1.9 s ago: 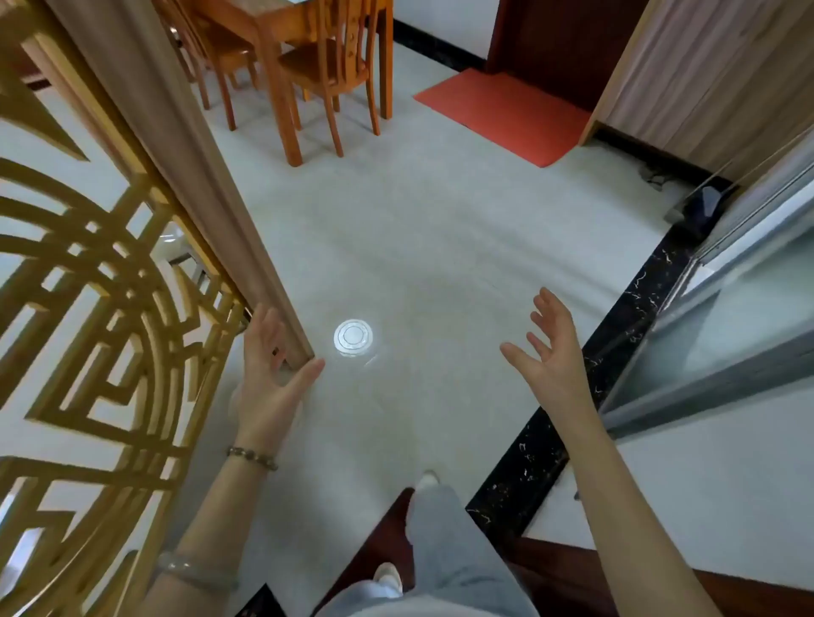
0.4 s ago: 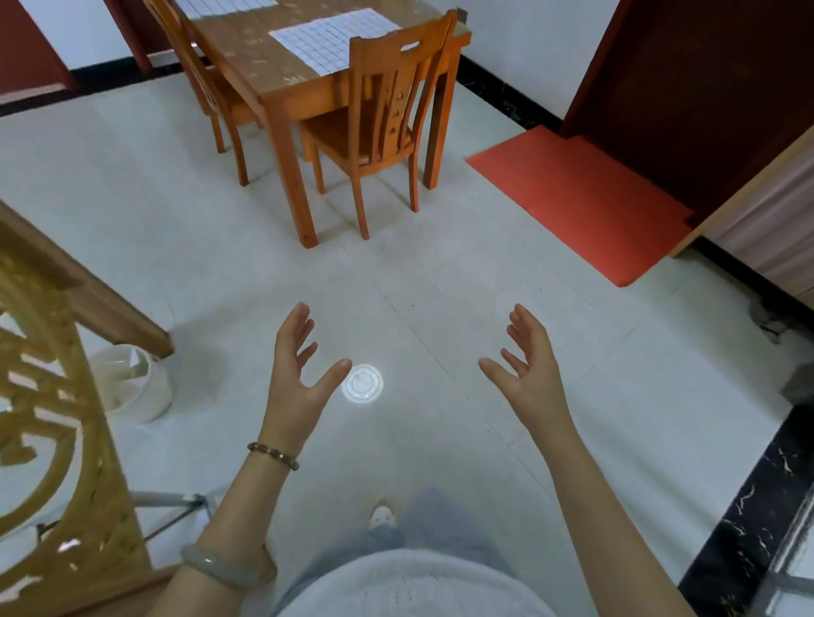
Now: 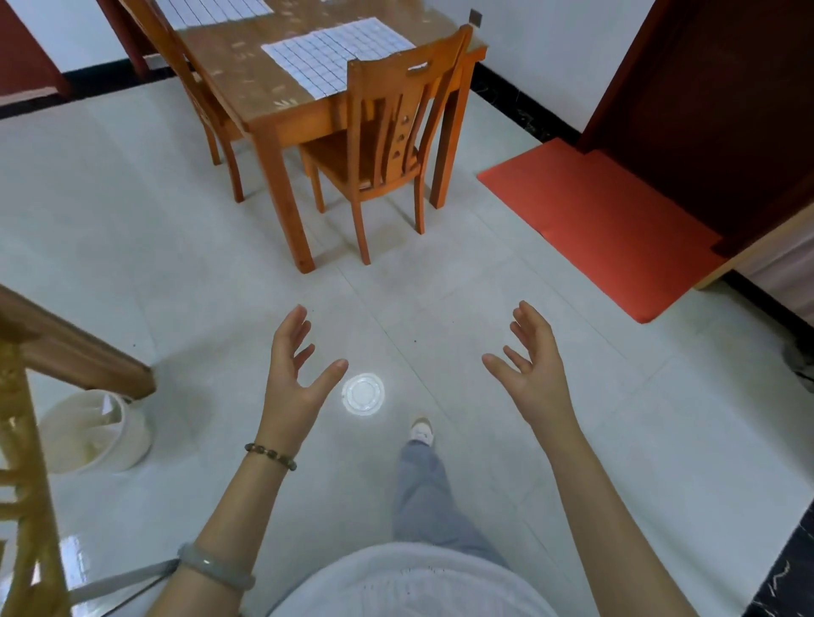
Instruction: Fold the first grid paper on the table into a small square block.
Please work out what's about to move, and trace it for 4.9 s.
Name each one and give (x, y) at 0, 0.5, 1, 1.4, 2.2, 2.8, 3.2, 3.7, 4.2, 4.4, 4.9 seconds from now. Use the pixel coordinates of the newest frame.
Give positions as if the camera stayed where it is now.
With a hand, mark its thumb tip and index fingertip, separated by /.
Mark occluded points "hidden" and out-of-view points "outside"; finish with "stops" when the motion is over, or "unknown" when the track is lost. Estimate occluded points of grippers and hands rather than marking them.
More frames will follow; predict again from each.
white grid paper: (341, 55) (341, 55) (341, 55) (341, 55) (341, 55) (341, 55) (341, 55) (341, 55) (349, 32) (349, 23) (358, 5)
left hand: (349, 357)/(306, 306) (393, 183)/(361, 151) (403, 80)/(374, 64) (384, 13)/outside outside (335, 5)/outside (312, 65)/(296, 77) (314, 69)/(292, 72) (300, 41)/(293, 40) (302, 22)/(293, 21) outside
right hand: (483, 356)/(517, 304) (499, 185)/(520, 146) (478, 83)/(495, 55) (445, 14)/outside outside outside (365, 50)/(347, 36) (372, 66)/(349, 48) (369, 66)/(346, 48) (367, 66)/(344, 49) (363, 11)/(357, 11)

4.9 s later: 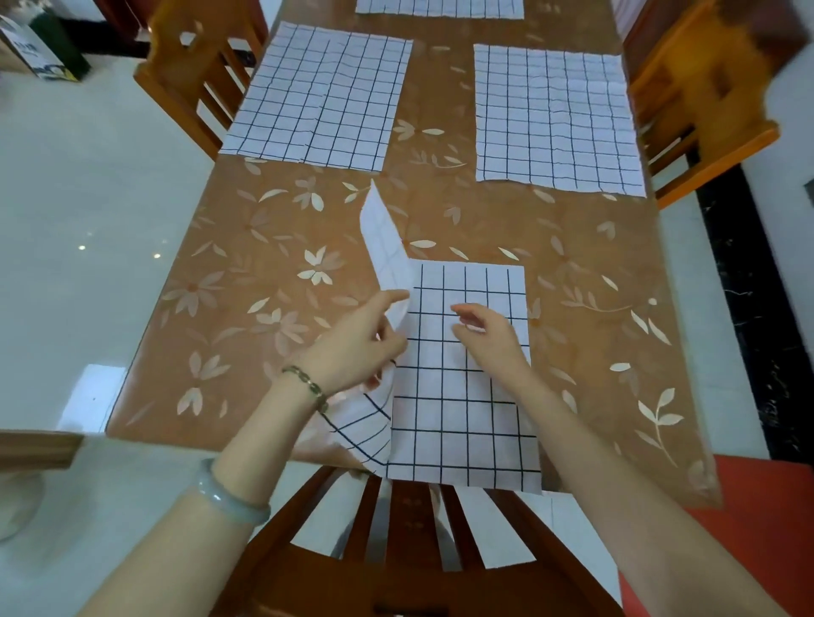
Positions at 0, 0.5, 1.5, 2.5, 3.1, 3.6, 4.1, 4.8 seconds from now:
white grid paper: (413, 363) (467, 362) (463, 364) stops
left hand: (401, 336)/(411, 296) (524, 363)/(506, 330) (429, 337)/(410, 300) (435, 359)/(429, 326) (444, 413)/(429, 362) (430, 445)/(416, 383) (423, 435)/(408, 373) (412, 254)/(398, 253)
right hand: (456, 326)/(451, 311) (516, 324)/(514, 328) (519, 313)/(518, 302) (452, 345)/(457, 320) (488, 375)/(504, 344) (483, 424)/(499, 389) (487, 420)/(501, 385) (524, 277)/(526, 271)

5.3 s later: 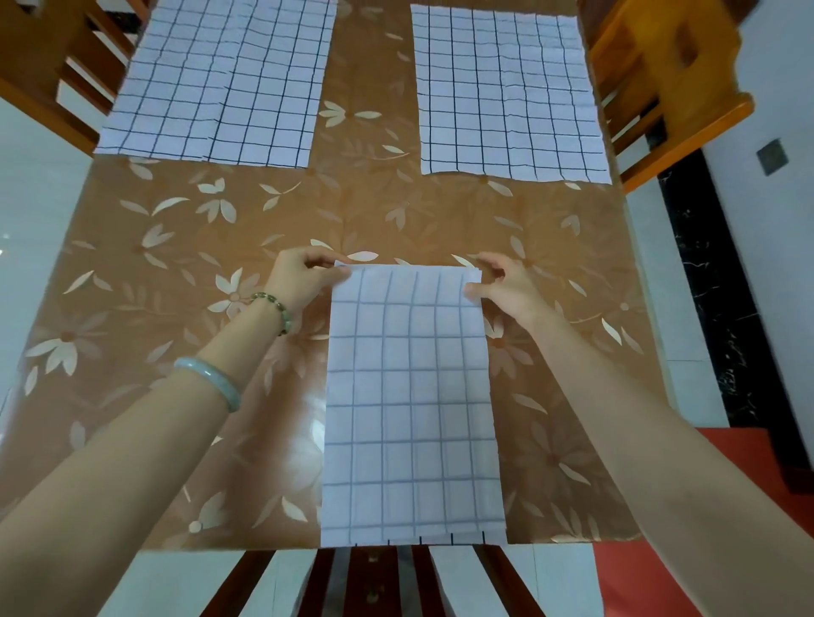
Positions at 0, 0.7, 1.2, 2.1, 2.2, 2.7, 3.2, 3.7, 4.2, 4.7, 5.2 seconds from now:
white grid paper: (411, 392) (411, 389) (412, 431) (414, 427) (414, 427) (416, 428) (411, 428) (411, 428) (411, 428) (413, 428) (418, 429)
left hand: (347, 273)/(350, 266) (327, 301)/(323, 294) (312, 449)/(315, 451) (323, 481)/(316, 487) (322, 481)/(314, 493) (343, 458)/(335, 441) (397, 398)/(390, 370) (372, 393)/(348, 347) (374, 418)/(355, 369) (369, 380)/(338, 335) (398, 439)/(363, 388)
right hand: (466, 289)/(476, 257) (507, 301)/(512, 293) (521, 439)/(505, 435) (489, 482)/(478, 475) (489, 485)/(478, 478) (488, 457)/(491, 470) (408, 400)/(416, 368) (452, 398)/(471, 362) (446, 414)/(454, 378) (464, 386)/(463, 374) (417, 364)/(419, 353)

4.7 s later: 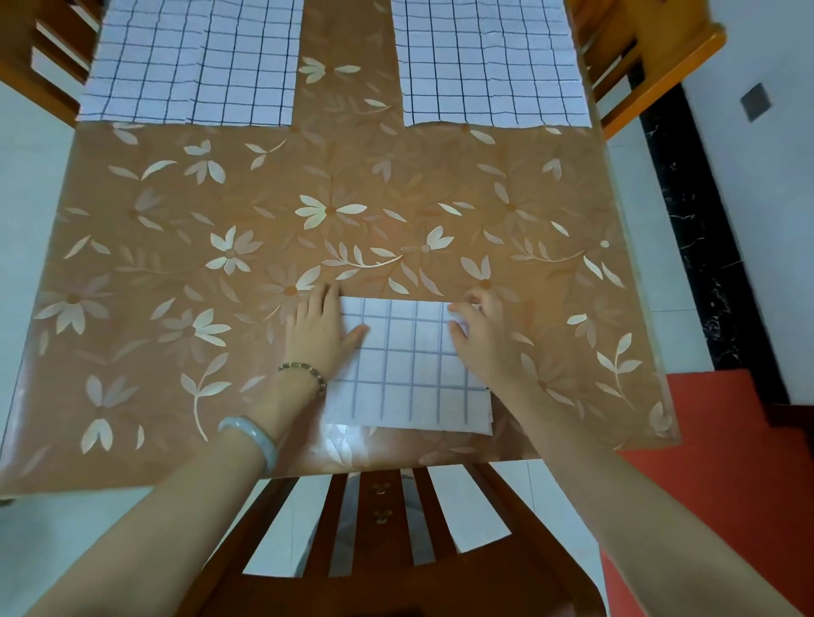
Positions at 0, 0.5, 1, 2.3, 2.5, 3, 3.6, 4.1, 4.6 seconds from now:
white grid paper: (410, 363) (414, 364) (419, 347) (393, 343) (388, 346) (385, 323) (384, 338) (390, 343) (391, 348)
left hand: (365, 322)/(333, 283) (396, 374)/(361, 333) (341, 332)/(302, 300) (338, 277)/(337, 276) (338, 277)/(335, 275) (336, 264)/(328, 266) (329, 316)/(325, 314) (332, 336)/(335, 326) (331, 372)/(340, 368)
right hand: (455, 324)/(454, 313) (410, 306)/(411, 297) (461, 306)/(465, 306) (444, 279)/(432, 260) (444, 273)/(440, 267) (445, 305)/(443, 295) (448, 313)/(438, 298) (451, 283)/(454, 297) (449, 352)/(450, 352)

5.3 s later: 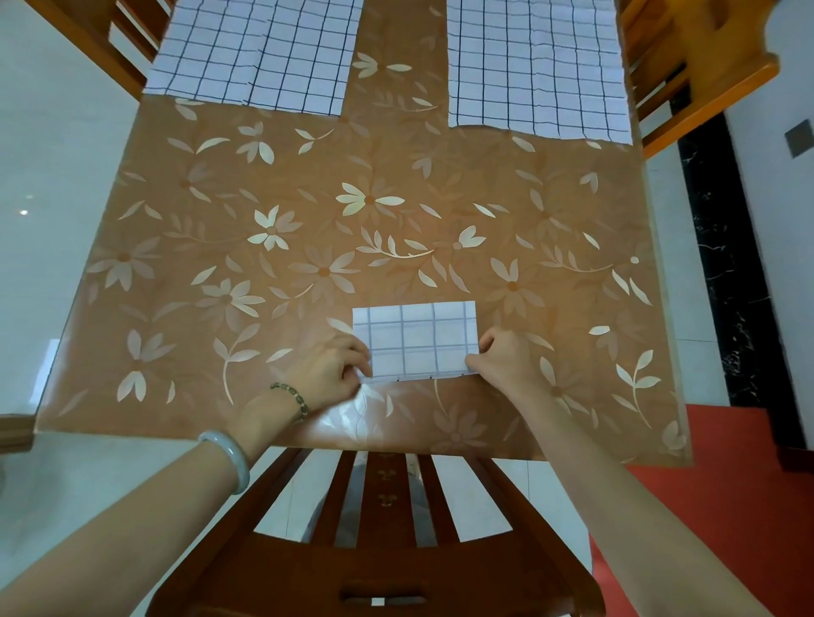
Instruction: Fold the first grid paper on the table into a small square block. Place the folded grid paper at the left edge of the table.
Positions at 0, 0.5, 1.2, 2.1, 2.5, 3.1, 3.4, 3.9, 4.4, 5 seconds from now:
white grid paper: (417, 341) (415, 340) (415, 340) (415, 340) (419, 342) (300, 322) (156, 335) (62, 354) (81, 359) (7, 373)
left hand: (352, 369)/(366, 376) (396, 332)/(397, 307) (378, 334)/(348, 296) (399, 341)/(375, 295) (405, 339)/(396, 320) (283, 337)/(274, 333) (151, 351)/(142, 345) (41, 379)/(35, 390) (58, 375)/(40, 386) (19, 330)/(2, 287)
right hand: (470, 363)/(478, 355) (424, 330)/(414, 316) (455, 323)/(471, 292) (463, 336)/(478, 305) (460, 333)/(475, 295) (365, 298)/(362, 294) (220, 324)/(219, 316) (118, 335)/(116, 334) (134, 338)/(129, 342) (77, 325)/(103, 270)

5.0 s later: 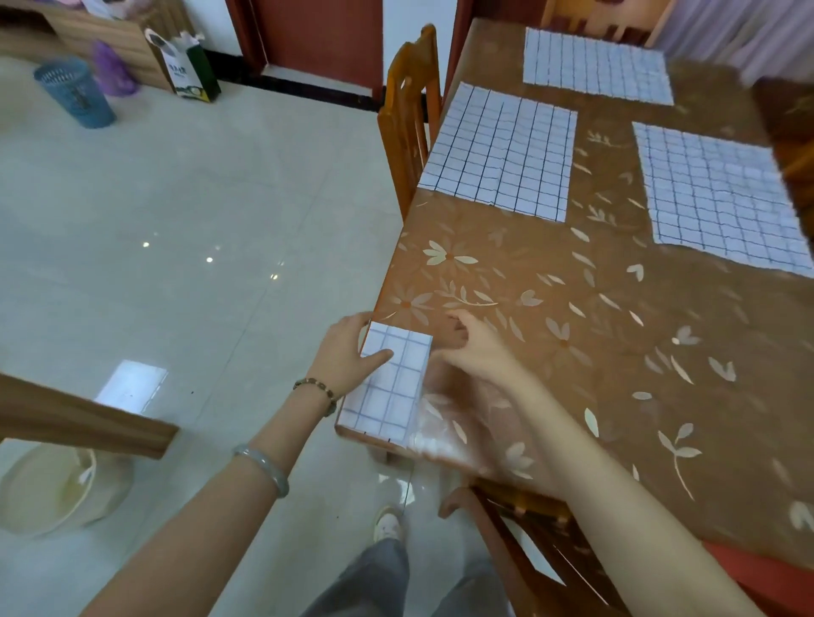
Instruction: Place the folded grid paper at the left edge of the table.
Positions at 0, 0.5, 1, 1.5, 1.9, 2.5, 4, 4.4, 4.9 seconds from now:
left hand: (389, 350)/(374, 315) (642, 334)/(614, 214) outside outside outside outside outside outside outside
right hand: (434, 354)/(444, 315) (743, 377)/outside outside unknown

